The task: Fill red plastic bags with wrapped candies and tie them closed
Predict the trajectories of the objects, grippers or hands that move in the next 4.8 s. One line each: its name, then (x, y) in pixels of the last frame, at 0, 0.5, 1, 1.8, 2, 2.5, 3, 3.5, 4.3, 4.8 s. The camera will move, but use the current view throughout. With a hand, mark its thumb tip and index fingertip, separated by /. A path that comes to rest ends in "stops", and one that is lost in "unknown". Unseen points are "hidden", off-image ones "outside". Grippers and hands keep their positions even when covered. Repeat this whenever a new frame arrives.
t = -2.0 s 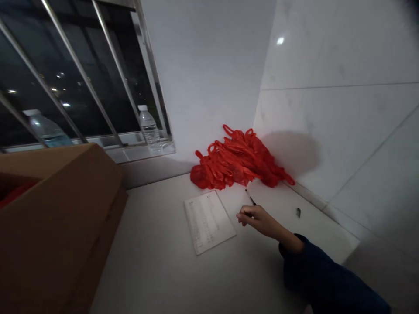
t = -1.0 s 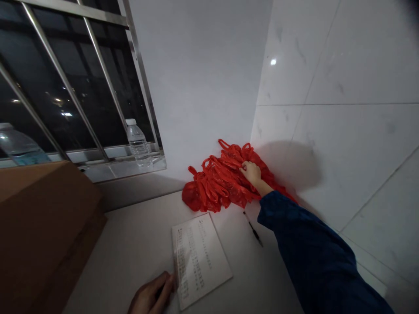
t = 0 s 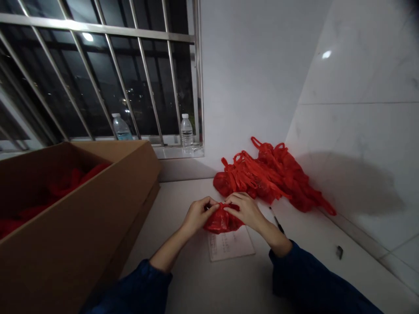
red plastic bag: (223, 219) (217, 203) (221, 219) (231, 212) (219, 204) (220, 214) (225, 227) stops
left hand: (219, 205)/(219, 209) (199, 193)/(197, 199) (220, 231)/(220, 215) (220, 217)/(223, 212) (198, 192)/(200, 191) (202, 209)/(204, 214) (219, 223)/(212, 228) (204, 242)/(204, 218) (219, 236)/(216, 217) (212, 233)/(211, 221)
right hand: (226, 208)/(226, 207) (244, 198)/(246, 202) (229, 224)/(226, 219) (251, 211)/(251, 209) (253, 205)/(258, 205) (235, 220)/(228, 211) (238, 236)/(232, 213) (243, 243)/(236, 214) (241, 217)/(237, 218) (237, 232)/(231, 223)

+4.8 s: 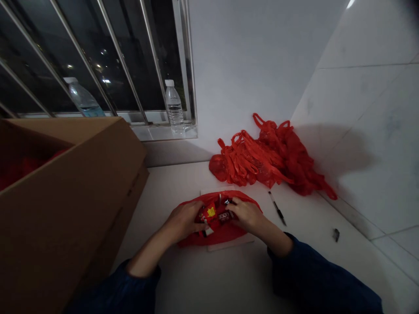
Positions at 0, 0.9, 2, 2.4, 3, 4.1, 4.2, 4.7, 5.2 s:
dark red candy bar with white patterned ends: (225, 216) (229, 199) (222, 205) (222, 201) (224, 197) (221, 204) (221, 205) (221, 206) (230, 199)
left hand: (207, 226)/(206, 212) (211, 204)/(211, 198) (216, 211)/(217, 213) (210, 217)/(218, 217) (216, 207)/(212, 197) (217, 210)/(217, 200) (216, 209)/(216, 203) (213, 206)/(214, 210) (203, 195)/(206, 187)
right hand: (234, 220)/(227, 211) (241, 197)/(237, 193) (229, 209)/(226, 206) (233, 210)/(225, 191) (234, 202)/(229, 190) (230, 203)/(220, 202) (231, 205)/(219, 202) (231, 206)/(221, 203) (237, 199)/(230, 197)

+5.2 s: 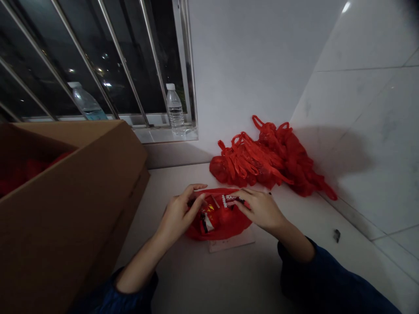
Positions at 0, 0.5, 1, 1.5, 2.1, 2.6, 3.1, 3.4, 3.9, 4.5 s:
dark red candy bar with white patterned ends: (231, 200) (227, 224) stops
small black and white wrapped candy: hidden (229, 205) (222, 210) (216, 212) (219, 206) (224, 206) (223, 205) (227, 207) hidden hidden
red candy packet with white cartoon figure: (208, 223) (208, 223) (208, 223) (208, 223) (208, 223) (208, 223) (208, 223) (208, 223) (216, 218) (224, 212)
left hand: (204, 197)/(207, 189) (205, 212)/(207, 210) (213, 209)/(213, 210) (215, 205)/(213, 212) (212, 202)/(214, 209) (223, 216)/(214, 224) (213, 208)/(211, 213) (199, 211)/(199, 207) (211, 212)/(216, 203) (206, 217)/(206, 200)
right hand: (237, 200)/(231, 198) (236, 204)/(231, 206) (224, 220)/(220, 202) (222, 214)/(226, 218) (222, 209)/(225, 212) (229, 201)/(234, 209) (227, 201)/(231, 206) (231, 202)/(229, 200) (218, 217)/(218, 200) (226, 215)/(223, 210)

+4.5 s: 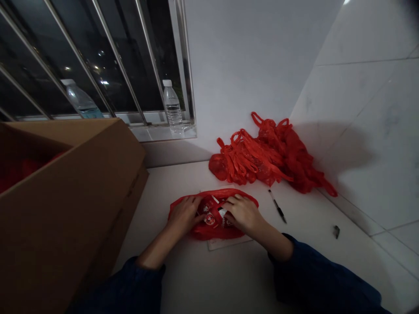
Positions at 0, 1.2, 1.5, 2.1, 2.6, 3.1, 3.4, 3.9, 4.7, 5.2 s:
red candy packet with white cartoon figure: (223, 210) (220, 203) (221, 205) (219, 208) (223, 204) (229, 193) (233, 192) (228, 212) (234, 213) (234, 214)
red and white candy packet with round emblem: (210, 219) hidden hidden hidden hidden (209, 218) (212, 205) (219, 199) (222, 201) (222, 201)
left hand: (205, 215)/(205, 199) (219, 210)/(213, 215) (219, 211)/(212, 219) (215, 203)/(217, 205) (210, 199)/(214, 211) (206, 220)/(205, 214) (212, 202)/(211, 194) (217, 204)/(209, 202) (217, 204)/(214, 195) (216, 204)/(214, 194)
right hand: (226, 213)/(222, 208) (221, 207)/(216, 201) (226, 196)/(226, 204) (224, 200)/(230, 209) (227, 196)/(232, 204) (235, 190)/(242, 197) (238, 189)/(238, 184) (228, 198)/(224, 201) stops

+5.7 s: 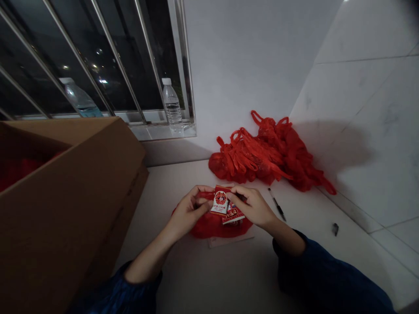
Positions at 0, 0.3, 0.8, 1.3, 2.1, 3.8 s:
red plastic bag: (215, 220) (215, 220) (217, 215) (217, 218) (213, 219) (154, 261)
red candy packet with white cartoon figure: (234, 211) (229, 207) (214, 214) (215, 213) hidden hidden
red and white candy packet with round emblem: (221, 200) (216, 208) hidden hidden hidden hidden
left hand: (216, 202)/(214, 192) (209, 201)/(207, 192) (186, 209)/(177, 195) (181, 197)/(183, 176) (181, 197)/(185, 184) (214, 222)/(195, 171)
right hand: (229, 195)/(226, 200) (228, 200)/(223, 200) (245, 194)/(246, 197) unknown

